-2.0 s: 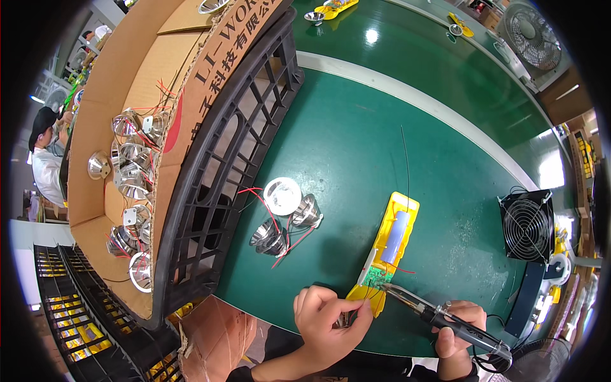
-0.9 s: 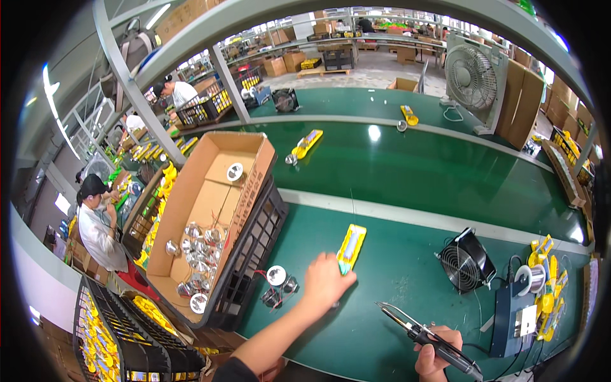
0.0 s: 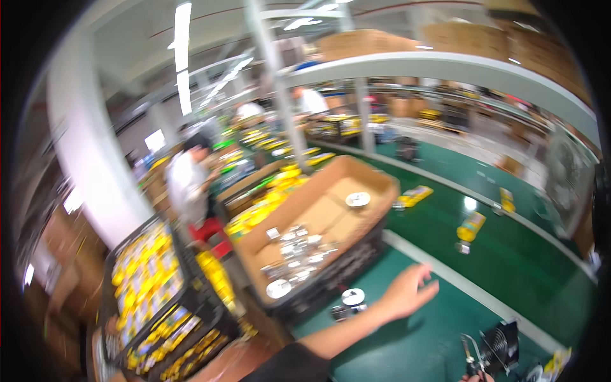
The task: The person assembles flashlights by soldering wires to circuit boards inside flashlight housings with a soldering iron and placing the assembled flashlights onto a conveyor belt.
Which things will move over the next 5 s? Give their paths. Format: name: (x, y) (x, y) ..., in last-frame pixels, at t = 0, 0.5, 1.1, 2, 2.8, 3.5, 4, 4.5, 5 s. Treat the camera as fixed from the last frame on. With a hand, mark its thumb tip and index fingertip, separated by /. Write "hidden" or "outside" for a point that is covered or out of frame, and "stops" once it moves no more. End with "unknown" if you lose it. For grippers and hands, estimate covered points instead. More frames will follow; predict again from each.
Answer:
soldering iron: (472, 363) (459, 353) (444, 342) (472, 373) (466, 377) outside outside outside outside
silver reflector with wires: (340, 312) (340, 312) (340, 312) (340, 312) (336, 311) (340, 368) hidden hidden hidden
left hand: (432, 289)/(428, 271) (154, 263)/(153, 269) (169, 263)/(156, 261) (388, 368)/(392, 369) (344, 314)/(344, 310) (353, 372)/(351, 371) outside stops
right hand: (476, 375)/(479, 375) (450, 347)/(454, 345) (456, 358)/(458, 357) (473, 369)/(476, 366) (465, 371)/(470, 368) outside outside outside outside

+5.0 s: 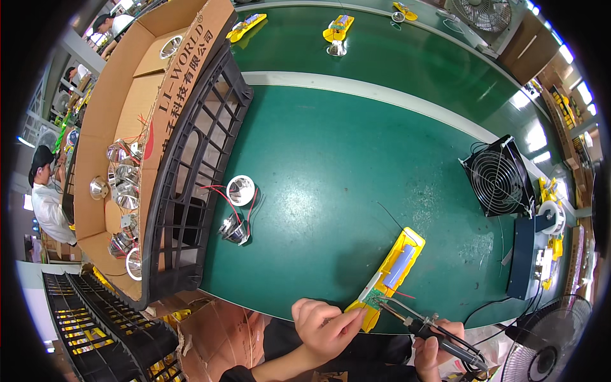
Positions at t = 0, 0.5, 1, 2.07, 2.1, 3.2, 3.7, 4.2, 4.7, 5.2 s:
soldering iron: (432, 334) (432, 336) (440, 338) (437, 339) (437, 338) (432, 337) (444, 338) (477, 305) (482, 298) (484, 271)
yellow flashlight housing: (390, 277) (390, 277) (390, 277) (390, 277) (390, 277) (390, 277) (390, 277) (402, 275) (358, 287) (345, 284)
silver reflector with wires: hidden hidden (324, 322) (330, 319) (331, 318) (330, 320) (336, 315) (329, 275) (386, 213) (376, 225)
right hand: (427, 339)/(437, 328) (428, 340)/(438, 329) (444, 347)/(447, 335) (434, 344)/(443, 333) (434, 344)/(442, 333) (428, 343)/(437, 330) (444, 346)/(451, 333) (496, 335)/(494, 323) (497, 319)/(496, 303) (493, 282)/(494, 271)

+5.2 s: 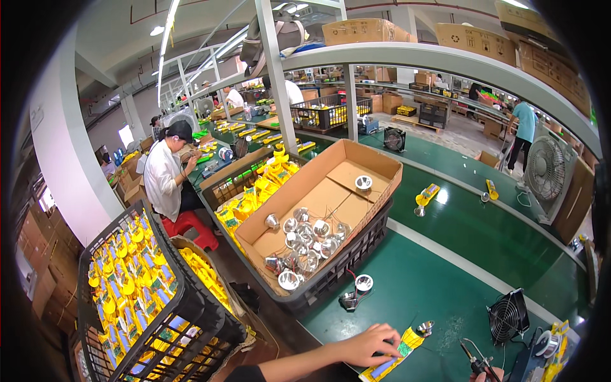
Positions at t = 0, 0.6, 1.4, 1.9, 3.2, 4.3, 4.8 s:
soldering iron: (479, 366) (476, 359) (454, 371) (448, 372) (449, 373) (453, 372) (457, 368)
left hand: (389, 360)/(401, 355) (395, 358)/(396, 353) (395, 368)/(392, 364) (395, 369)/(393, 365) unknown
right hand: (484, 372)/(486, 369) (476, 358)/(481, 354) (449, 370)/(455, 369) (447, 373)/(451, 369) (447, 373)/(452, 372) (451, 374)/(458, 370) (456, 368)/(461, 365)

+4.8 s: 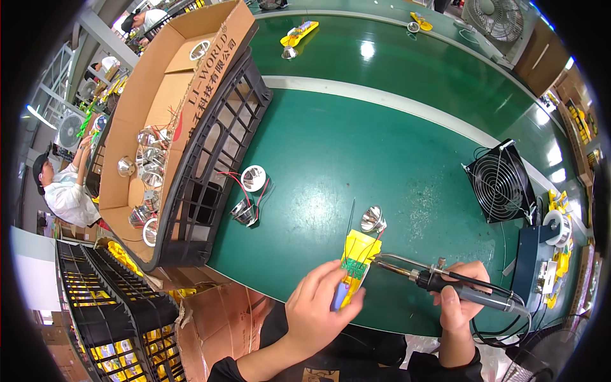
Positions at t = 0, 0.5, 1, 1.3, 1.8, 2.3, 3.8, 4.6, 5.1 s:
soldering iron: (445, 285) (458, 276) (459, 270) (442, 277) (424, 289) (416, 288) (417, 291) (445, 281) (468, 294)
yellow flashlight housing: (352, 269) (320, 264) (318, 267) (321, 269) (325, 268) (324, 266) (321, 261) (320, 268) (343, 171)
silver reflector with wires: (372, 220) (385, 246) (386, 247) (386, 247) (386, 247) (386, 247) (386, 247) (386, 247) (393, 171)
left hand: (350, 289)/(342, 273) (286, 277)/(297, 260) (288, 319)/(298, 315) (323, 299)/(325, 294) (323, 289)/(328, 280) (319, 288)/(326, 281) (319, 285)/(325, 280) (317, 285)/(318, 272) (330, 190)/(319, 161)
right hand: (442, 287)/(450, 276) (460, 278)/(463, 264) (463, 270)/(463, 259) (446, 278)/(448, 267) (423, 291)/(428, 280) (413, 294)/(421, 279) (414, 296)/(420, 284) (449, 285)/(454, 272) (468, 294)/(471, 287)

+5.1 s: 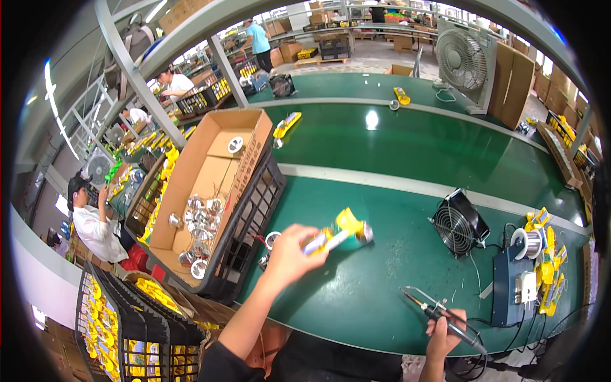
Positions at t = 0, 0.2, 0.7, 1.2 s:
yellow flashlight housing: (331, 236) (343, 138) (345, 125) (330, 133)
silver reflector with wires: (365, 233) (361, 133) (353, 113) (337, 115)
left hand: (326, 250)/(318, 231) (341, 151)/(331, 145) (347, 137)/(337, 135) (358, 200)/(345, 182)

